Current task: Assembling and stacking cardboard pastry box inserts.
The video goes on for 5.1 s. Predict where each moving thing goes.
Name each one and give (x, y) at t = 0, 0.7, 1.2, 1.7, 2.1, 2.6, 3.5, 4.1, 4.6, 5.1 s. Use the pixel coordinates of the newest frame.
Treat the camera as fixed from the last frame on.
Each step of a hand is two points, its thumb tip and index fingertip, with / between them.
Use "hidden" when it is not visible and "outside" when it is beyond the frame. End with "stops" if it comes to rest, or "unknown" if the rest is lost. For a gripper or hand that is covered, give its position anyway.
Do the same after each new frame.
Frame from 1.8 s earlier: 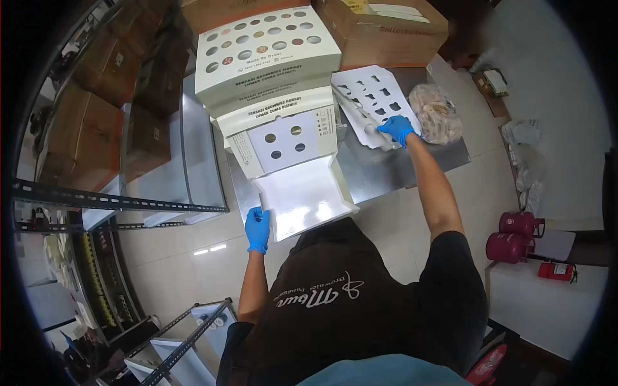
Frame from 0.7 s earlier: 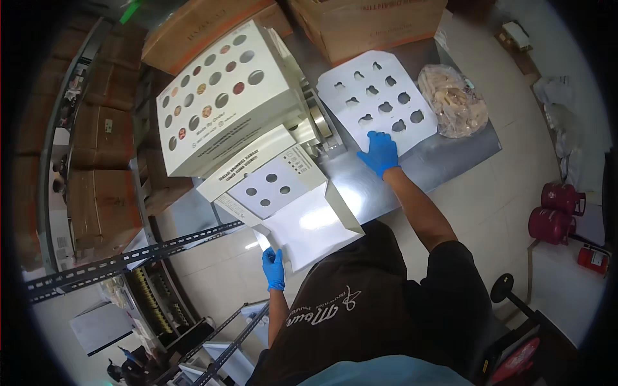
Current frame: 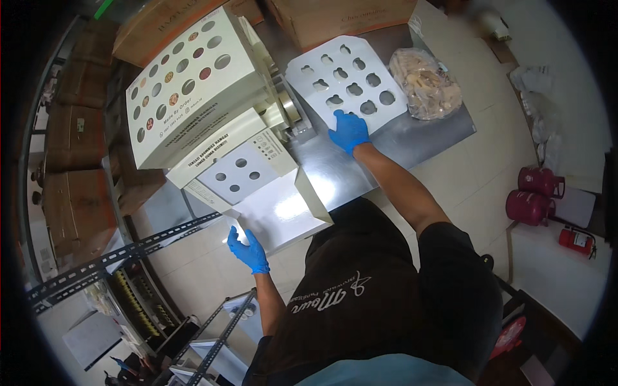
white twelve-hole cardboard insert: (347, 84) (354, 73) (355, 127) (350, 126) (368, 145) (370, 137) (467, 6) (368, 138) (366, 148) (365, 122)
left hand: (248, 232)/(234, 230) (349, 152)/(341, 141) (333, 185)/(329, 164) (367, 177)/(348, 163) (389, 188)/(379, 176) (404, 175)/(373, 157) (298, 74)/(303, 76) (298, 169)/(302, 164) (326, 222)/(320, 221) (413, 133)/(388, 122)
right hand: (332, 131)/(339, 115) (381, 131)/(379, 103) (408, 170)/(394, 155) (409, 165)/(398, 150) (419, 162)/(404, 152) (426, 160)/(412, 143) (509, 74)/(485, 71) (426, 162)/(420, 140) (412, 170)/(403, 158) (420, 131)/(411, 130)

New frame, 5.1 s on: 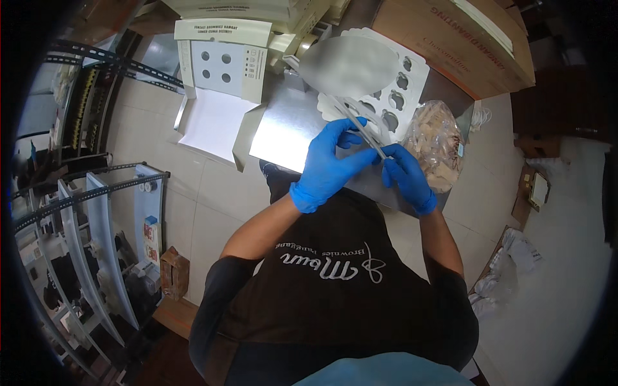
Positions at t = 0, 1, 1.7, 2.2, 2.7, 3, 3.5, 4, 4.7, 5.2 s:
white twelve-hole cardboard insert: (343, 109) (355, 94) (343, 104) (233, 14) (367, 68) (354, 104) (350, 115) (344, 134) (306, 173) (314, 175)
left hand: (370, 154)/(360, 126) (370, 125)/(363, 104) (355, 124)/(349, 100) (222, 155)/(231, 120) (343, 144)/(370, 130) (353, 167)/(357, 146) (346, 171)/(358, 154) (362, 188)/(362, 171) (298, 221)/(305, 211) (298, 224)/(314, 211)
right hand: (383, 163)/(376, 156) (383, 147)/(373, 142) (382, 141)/(369, 141) (426, 143)/(425, 130) (337, 166)/(340, 149) (345, 171)/(346, 155) (353, 185)/(349, 168) (354, 188)/(360, 169) (318, 238)/(317, 226) (356, 199)/(354, 196)

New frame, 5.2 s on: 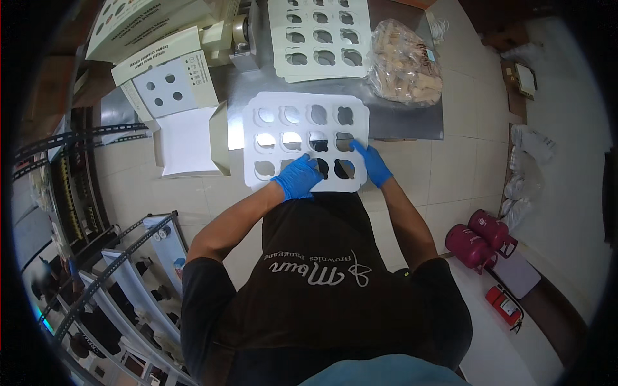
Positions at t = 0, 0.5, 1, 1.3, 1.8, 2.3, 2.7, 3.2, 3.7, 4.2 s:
white twelve-hole cardboard insert: (305, 141) (302, 127) (301, 125) (305, 124) (306, 123) (306, 124) (301, 128) (296, 125) (299, 122) (296, 152)
left hand: (311, 195)/(321, 175) (312, 175)/(313, 163) (311, 174)/(314, 162) (303, 173)/(305, 155) (282, 173)/(284, 154) (282, 174)/(286, 161) (283, 180)/(282, 167) (288, 173)/(286, 166) (285, 168)/(287, 164) (262, 144)/(267, 131)
right hand: (356, 146)/(353, 144) (350, 128)/(345, 132) (340, 158)/(349, 144) (338, 175)/(342, 160) (340, 173)/(343, 155) (328, 169)/(327, 158) (325, 172)/(326, 170) (317, 169)/(317, 167) (313, 165)/(314, 162) (335, 123)/(333, 112)

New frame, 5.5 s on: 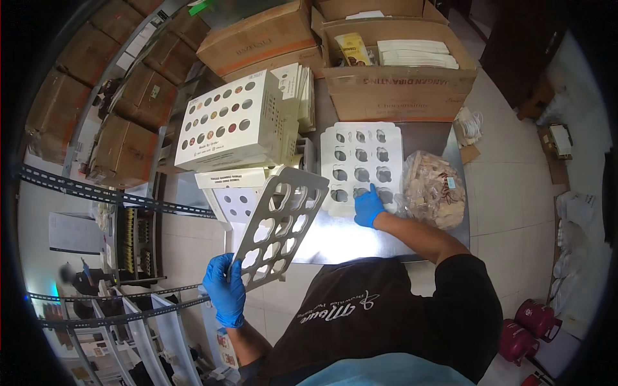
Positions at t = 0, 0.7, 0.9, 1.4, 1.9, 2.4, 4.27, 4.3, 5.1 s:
white twelve-hole cardboard insert: (278, 227) (274, 224) (274, 224) (284, 220) (280, 213) (270, 214) (339, 211) (352, 211) (348, 235)
stack of white cardboard inserts: (362, 164) (367, 165) (365, 161) (414, 170) stops
plastic bag of wooden spoons: (434, 189) (434, 189) (434, 189) (434, 189) (437, 183) (376, 158) (419, 155) stops
left hand: (236, 263)/(232, 260) (227, 254)/(224, 249) (226, 253)/(223, 249) (229, 246)/(227, 244) (222, 241)/(221, 238) (216, 247)/(215, 244) (279, 237)/(285, 226) (289, 246)/(297, 235) (337, 274)/(340, 263)
right hand: (358, 211)/(359, 196) (360, 213)/(364, 197) (364, 210)/(366, 195) (368, 225)/(377, 201) (452, 164)/(453, 160) (372, 155)/(375, 153) (449, 212)/(452, 203) (452, 213)/(454, 205) (368, 273)/(369, 255)

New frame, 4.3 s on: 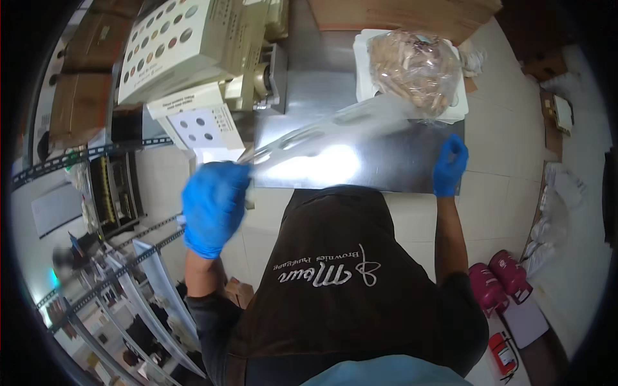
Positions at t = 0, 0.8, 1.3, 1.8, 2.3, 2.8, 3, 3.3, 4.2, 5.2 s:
white twelve-hole cardboard insert: (323, 133) (323, 155) (324, 157) (323, 155) (321, 156) (322, 155) (320, 154) (320, 152) (319, 151) (327, 149)
left hand: (243, 181)/(249, 168) (311, 200)/(314, 187) (304, 200)/(306, 183) (314, 199)/(317, 186) (316, 202)/(317, 187) (320, 200)/(318, 186) (318, 200)/(318, 186) (318, 200)/(318, 186) (314, 192)/(316, 189) (300, 188)/(301, 183)
right hand: (447, 145)/(451, 136) (346, 199)/(347, 179) (354, 200)/(356, 186) (349, 203)/(353, 187) (344, 202)/(344, 186) (341, 203)/(341, 189) (340, 199)/(337, 189) (341, 198)/(339, 191) (341, 192)/(342, 188) (349, 189)/(350, 188)

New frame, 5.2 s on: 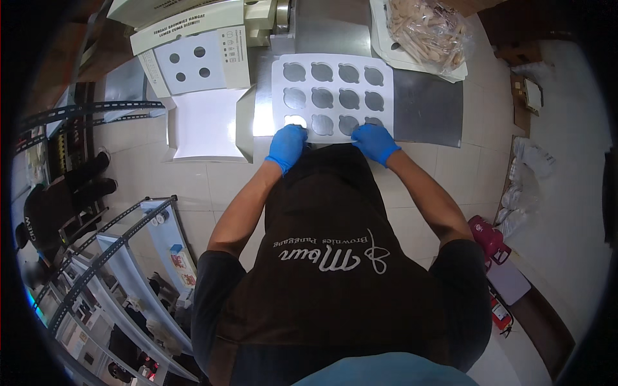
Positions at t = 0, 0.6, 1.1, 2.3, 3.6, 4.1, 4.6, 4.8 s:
white twelve-hole cardboard insert: (334, 98) (334, 96) (332, 98) (332, 97) (329, 94) (329, 93) (337, 119) (338, 117)
left hand: (302, 142)/(302, 135) (328, 141)/(328, 136) (307, 142)/(305, 138) (331, 142)/(328, 138) (316, 136)/(308, 134) (317, 145)/(307, 143) (295, 148)/(322, 139) (294, 152)/(317, 148)
right hand: (357, 141)/(358, 139) (355, 141)/(356, 136) (355, 142)/(357, 136) (369, 141)/(368, 137) (366, 141)/(365, 130) (366, 141)/(367, 132) (337, 181)/(342, 176) (344, 183)/(347, 175)

